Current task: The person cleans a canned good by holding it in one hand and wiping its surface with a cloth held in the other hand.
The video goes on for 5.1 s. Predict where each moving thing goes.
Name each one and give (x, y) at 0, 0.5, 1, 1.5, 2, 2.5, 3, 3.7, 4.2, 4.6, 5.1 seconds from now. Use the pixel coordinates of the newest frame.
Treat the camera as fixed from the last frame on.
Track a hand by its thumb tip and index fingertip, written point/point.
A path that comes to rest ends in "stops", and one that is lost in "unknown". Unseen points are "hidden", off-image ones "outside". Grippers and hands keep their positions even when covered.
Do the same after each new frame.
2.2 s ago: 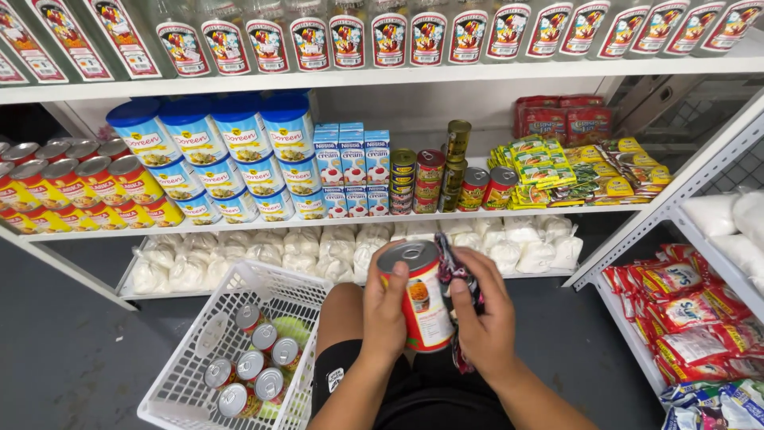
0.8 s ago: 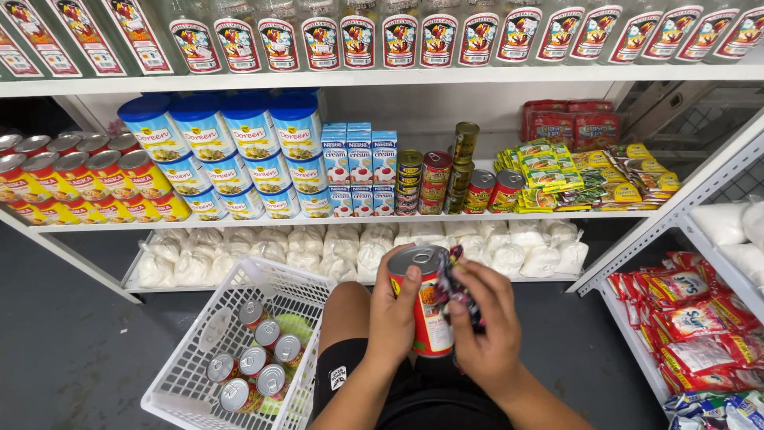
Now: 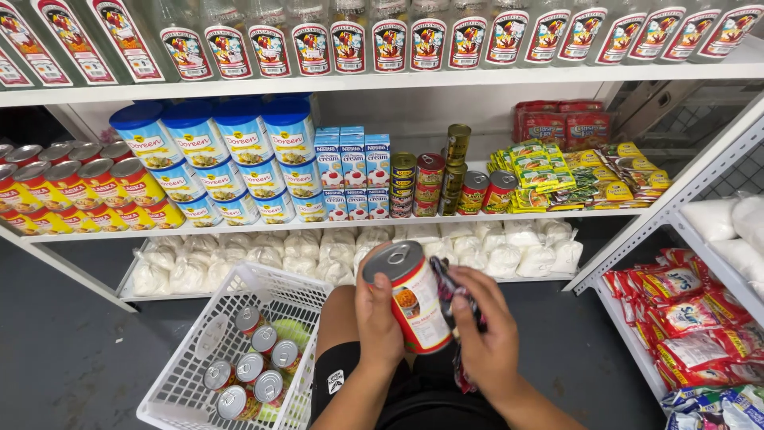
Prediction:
red can of whole corn: (408, 297) (410, 304) (388, 294) (395, 291) (388, 284) (395, 288) (392, 277) (383, 281) (383, 285) (381, 280) (396, 264)
multicolored patterned cloth: (454, 301) (429, 263) (437, 353) (448, 354) (446, 353) (448, 356) (447, 350) (465, 339) (466, 337) (448, 358) (445, 347)
left hand: (383, 274)/(393, 248) (384, 278)/(396, 253) (394, 335)/(353, 253) (421, 341)/(364, 252) (421, 325)/(355, 252) (425, 329)/(367, 253) (409, 307)/(365, 237) (379, 298)/(354, 234) (381, 310)/(352, 238) (397, 321)/(356, 236) (416, 288)/(374, 219)
right hand: (455, 298)/(454, 274) (433, 275)/(428, 251) (437, 275)/(421, 278) (431, 297)/(424, 293) (428, 313)/(408, 303) (432, 316)/(420, 318) (433, 312)/(412, 309) (450, 301)/(426, 296) (455, 299)/(429, 302) (435, 310)/(405, 305) (439, 301)/(412, 307)

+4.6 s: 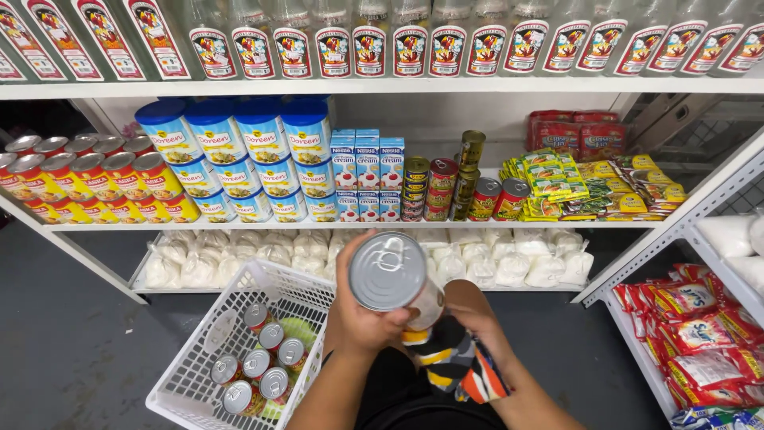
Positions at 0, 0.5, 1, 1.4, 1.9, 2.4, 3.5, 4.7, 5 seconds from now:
red can of whole corn: (395, 279) (410, 264) (416, 271) (436, 293) (439, 293) (422, 296) (425, 300) (429, 314) (427, 306)
multicolored patterned cloth: (457, 362) (454, 351) (461, 355) (460, 370) (460, 368) (465, 359) (486, 343) (484, 351) (475, 372)
left hand: (410, 320)/(371, 235) (430, 288)/(389, 219) (438, 301)/(396, 228) (455, 331)/(419, 251) (449, 327)/(422, 251) (413, 329)/(413, 247) (468, 334)/(401, 259) (461, 344)/(413, 262) (460, 344)/(408, 258)
right hand: (446, 313)/(415, 307) (449, 305)/(422, 309) (461, 297)/(433, 300) (442, 305)/(430, 296) (447, 304)/(434, 289) (455, 301)/(433, 290) (495, 298)/(479, 286) (467, 294)/(451, 286) (439, 328)/(432, 303)

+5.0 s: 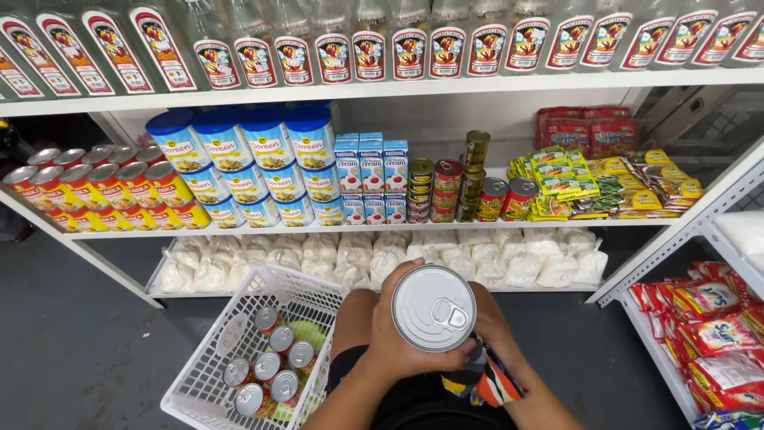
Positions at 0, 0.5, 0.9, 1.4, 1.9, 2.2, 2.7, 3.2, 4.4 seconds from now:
red can of whole corn: (434, 309) (438, 310) (427, 306) (428, 297) (430, 294) (414, 292) (450, 309) (462, 317) (468, 319)
multicolored patterned cloth: (486, 375) (485, 370) (485, 368) (485, 361) (478, 364) (487, 343) (503, 281) (472, 308) (484, 308)
left hand: (469, 347)/(414, 260) (471, 349)/(420, 261) (464, 345)/(409, 259) (460, 338)/(408, 256) (462, 330)/(411, 250) (448, 326)/(398, 251) (468, 343)/(430, 265) (481, 354)/(457, 276) (481, 360)/(457, 281)
right hand: (448, 331)/(441, 304) (467, 298)/(450, 288) (469, 314)/(444, 315) (469, 311)/(451, 308) (462, 302)/(446, 292) (472, 311)/(456, 298) (521, 257)/(506, 255) (481, 344)/(465, 316) (502, 312)/(484, 297)

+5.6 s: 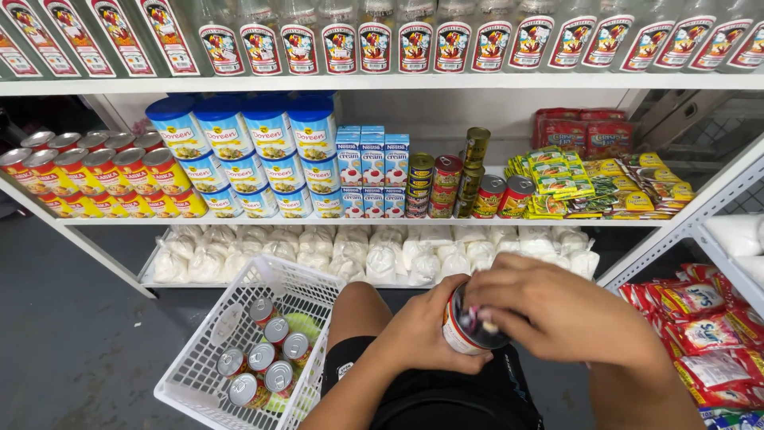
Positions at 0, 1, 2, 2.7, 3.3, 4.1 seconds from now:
red can of whole corn: (469, 322) (468, 316) (450, 312) (454, 329) (462, 333) (459, 336)
multicolored patterned cloth: (480, 320) (481, 315) (461, 319) (458, 318) (481, 342) (467, 333)
left hand: (484, 361)/(468, 278) (485, 361)/(468, 270) (475, 353)/(455, 268) (476, 370)/(457, 280) (477, 379)/(469, 297) (479, 377)/(464, 287)
right hand: (491, 322)/(475, 309) (498, 321)/(479, 305) (478, 330)/(460, 312) (474, 323)/(456, 305) (500, 353)/(477, 335) (483, 345)/(462, 322)

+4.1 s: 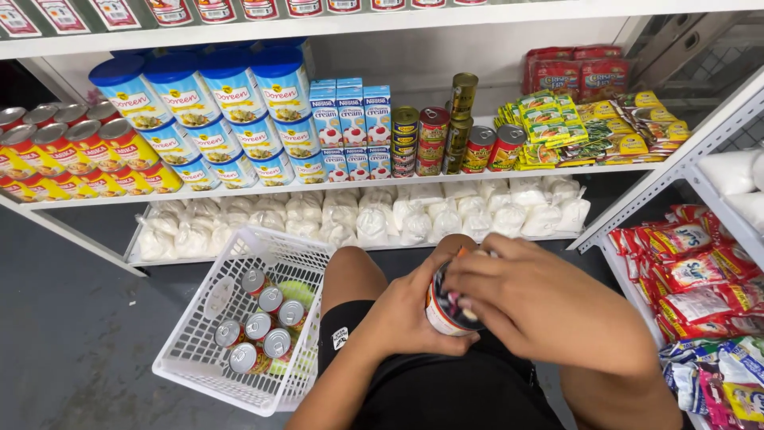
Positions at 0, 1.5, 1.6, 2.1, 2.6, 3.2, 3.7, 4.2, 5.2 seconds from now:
red can of whole corn: (450, 302) (462, 301) (460, 303) (447, 311) (442, 293) (443, 296) (426, 271) (437, 285) (438, 270)
multicolored patterned cloth: (458, 301) (478, 288) (459, 275) (448, 302) (453, 289) (462, 254) (479, 248) (486, 255) (488, 258)
left hand: (472, 342)/(454, 251) (477, 344)/(460, 257) (481, 345)/(452, 243) (473, 344)/(464, 266) (464, 336)/(447, 248) (465, 332)/(447, 248) (443, 285)/(413, 215) (431, 296)/(421, 222) (450, 272)/(429, 215)
right hand: (475, 313)/(452, 290) (489, 283)/(467, 264) (465, 278)/(445, 246) (465, 321)/(452, 301) (468, 307)/(450, 285) (466, 251)/(460, 230) (487, 257)/(488, 228) (500, 255)/(499, 233) (501, 264)/(508, 239)

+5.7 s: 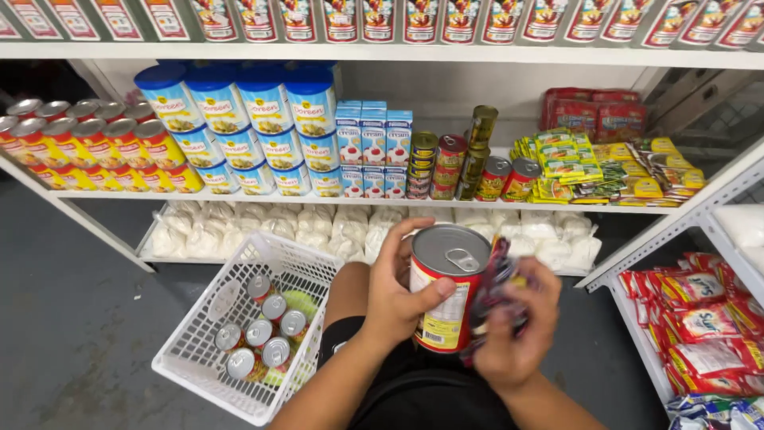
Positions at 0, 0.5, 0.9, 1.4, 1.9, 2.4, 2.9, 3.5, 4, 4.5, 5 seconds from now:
red can of whole corn: (446, 287) (458, 274) (452, 294) (455, 299) (452, 298) (449, 282) (445, 295) (421, 279) (424, 261) (417, 266) (423, 283)
multicolored patterned cloth: (492, 299) (504, 272) (497, 264) (501, 269) (499, 271) (496, 282) (502, 309) (476, 346) (477, 337) (481, 335) (484, 342)
left hand: (451, 278)/(435, 223) (438, 251)/(441, 223) (466, 299)/(445, 232) (461, 325)/(457, 244) (448, 293)/(436, 228) (447, 270)/(432, 221) (473, 311)/(446, 235) (464, 320)/(408, 230) (461, 304)/(413, 219) (450, 292)/(404, 218) (442, 312)/(406, 231)
right hand: (498, 306)/(510, 283) (490, 283)/(505, 266) (509, 254)/(506, 229) (517, 266)/(513, 243) (510, 263)/(507, 239) (491, 282)/(502, 263) (492, 324)/(506, 302) (458, 286)/(441, 268) (457, 289)/(438, 291) (471, 284)/(448, 283) (473, 293)/(445, 288)

